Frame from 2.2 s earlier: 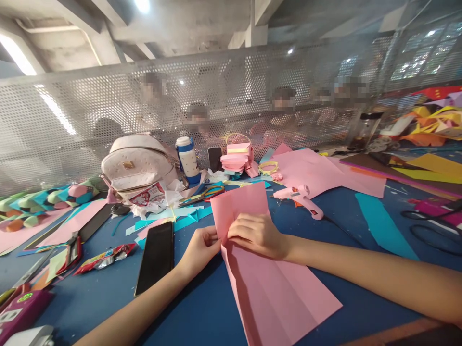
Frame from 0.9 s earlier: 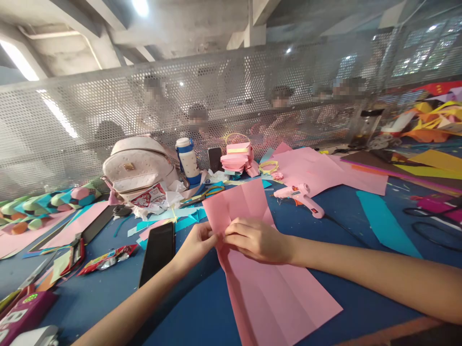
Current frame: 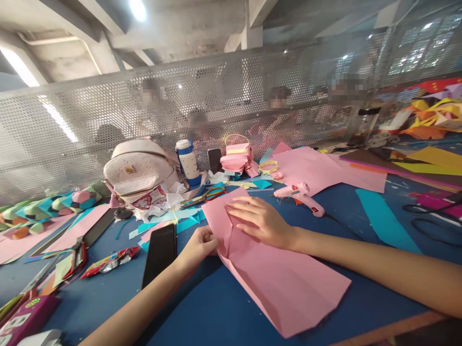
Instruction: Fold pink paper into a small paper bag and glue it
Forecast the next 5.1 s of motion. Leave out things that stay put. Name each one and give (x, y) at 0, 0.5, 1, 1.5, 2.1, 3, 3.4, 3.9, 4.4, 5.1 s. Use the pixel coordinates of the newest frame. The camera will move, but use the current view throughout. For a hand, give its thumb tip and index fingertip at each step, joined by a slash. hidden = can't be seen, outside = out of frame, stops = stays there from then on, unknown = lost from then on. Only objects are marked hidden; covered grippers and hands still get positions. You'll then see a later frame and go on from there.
creased pink paper sheet: (269, 263) (253, 287) (250, 290) (248, 290) (272, 278) (262, 272) (276, 282) (274, 277) (268, 271) (267, 277)
left hand: (231, 241)/(231, 240) (233, 254)/(212, 260) (234, 261)/(220, 262) (235, 258)/(214, 258) (228, 233)/(229, 239) (225, 227)/(225, 237) (233, 242)/(234, 232) (223, 257)/(233, 239) (225, 259)/(236, 246) (227, 265)/(242, 259)
right hand: (238, 225)/(227, 212) (242, 229)/(226, 218) (229, 228)/(233, 228) (230, 228)/(240, 226) (233, 251)/(225, 250) (246, 256)/(229, 250) (240, 256)/(234, 251) (239, 263)/(242, 267) (238, 258)/(240, 266) (238, 258)/(242, 264)

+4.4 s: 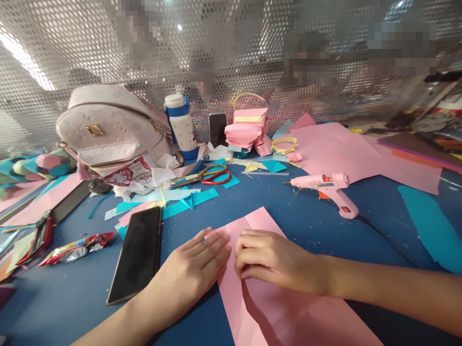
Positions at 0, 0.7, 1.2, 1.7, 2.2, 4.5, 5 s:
creased pink paper sheet: (282, 298) (281, 312) (287, 312) (287, 310) (274, 304) (287, 293) (291, 291)
left hand: (221, 268)/(238, 251) (224, 282)/(245, 274) (220, 280)/(230, 298) (212, 278)/(226, 298) (216, 290)/(229, 297) (236, 343)/(241, 333) (247, 336)/(242, 330)
right hand: (239, 272)/(241, 280) (240, 273)/(243, 277) (251, 293)/(244, 289) (251, 312)/(238, 298) (252, 312)/(237, 305) unknown

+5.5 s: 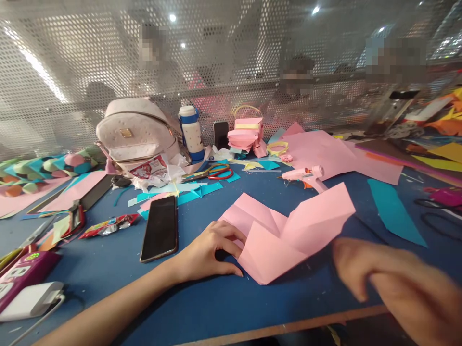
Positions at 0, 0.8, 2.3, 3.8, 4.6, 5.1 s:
creased pink paper sheet: (278, 235) (243, 210) (245, 210) (281, 223) (261, 268) (265, 256)
left hand: (247, 277)/(248, 268) (241, 245)/(243, 251) (256, 247)/(247, 242) (253, 247)/(254, 260) (234, 231)/(235, 227) (222, 224)/(229, 223)

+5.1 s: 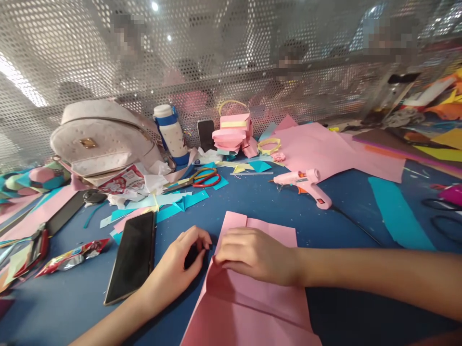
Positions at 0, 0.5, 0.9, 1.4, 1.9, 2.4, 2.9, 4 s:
creased pink paper sheet: (251, 293) (208, 278) (195, 281) (190, 273) stops
right hand: (221, 266)/(217, 266) (232, 239)/(213, 236) (238, 267)/(216, 253) (231, 244)/(237, 251) (222, 237)/(232, 243) (219, 239)/(234, 244) (221, 239)/(224, 236) (229, 237)/(227, 239)

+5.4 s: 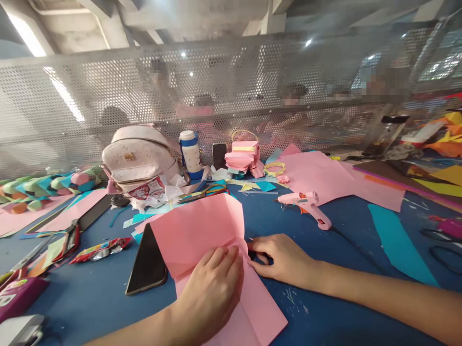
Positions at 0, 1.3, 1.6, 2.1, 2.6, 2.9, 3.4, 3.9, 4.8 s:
creased pink paper sheet: (215, 261) (214, 273) (217, 272) (214, 272) (213, 264) (216, 260) (215, 257) (210, 253) (211, 250)
left hand: (233, 276)/(244, 257) (234, 280)/(250, 267) (232, 283)/(248, 265) (244, 267)/(239, 268) (235, 261)/(236, 268) (242, 263)/(245, 271) (246, 271)/(252, 273) (237, 272)/(248, 267) (231, 269)/(244, 266)
right hand: (250, 260)/(253, 263) (253, 248)/(238, 236) (258, 252)/(241, 234) (260, 250)/(243, 236) (259, 275)/(244, 266) (256, 272)/(258, 278) (263, 279)/(256, 279) (265, 273)/(254, 277) (252, 244)/(253, 256)

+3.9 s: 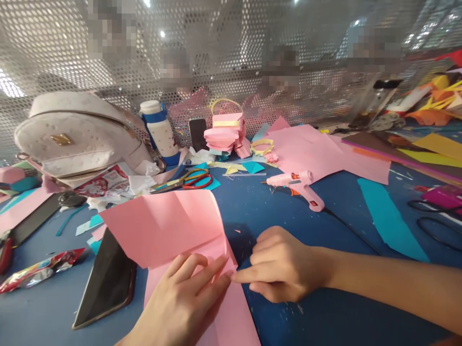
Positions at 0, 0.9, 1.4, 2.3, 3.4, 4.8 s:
creased pink paper sheet: (184, 261) (187, 254) (191, 256) (186, 257) (185, 257) (185, 275)
left hand: (220, 279)/(233, 271) (211, 278)/(228, 271) (212, 265)/(219, 264) (208, 257)/(197, 268) (211, 259)/(203, 275) unknown
right hand: (253, 281)/(241, 284) (237, 241)/(239, 254) (237, 239)/(230, 245) (237, 283)/(223, 266) (240, 264)/(230, 255) (242, 261)/(226, 251)

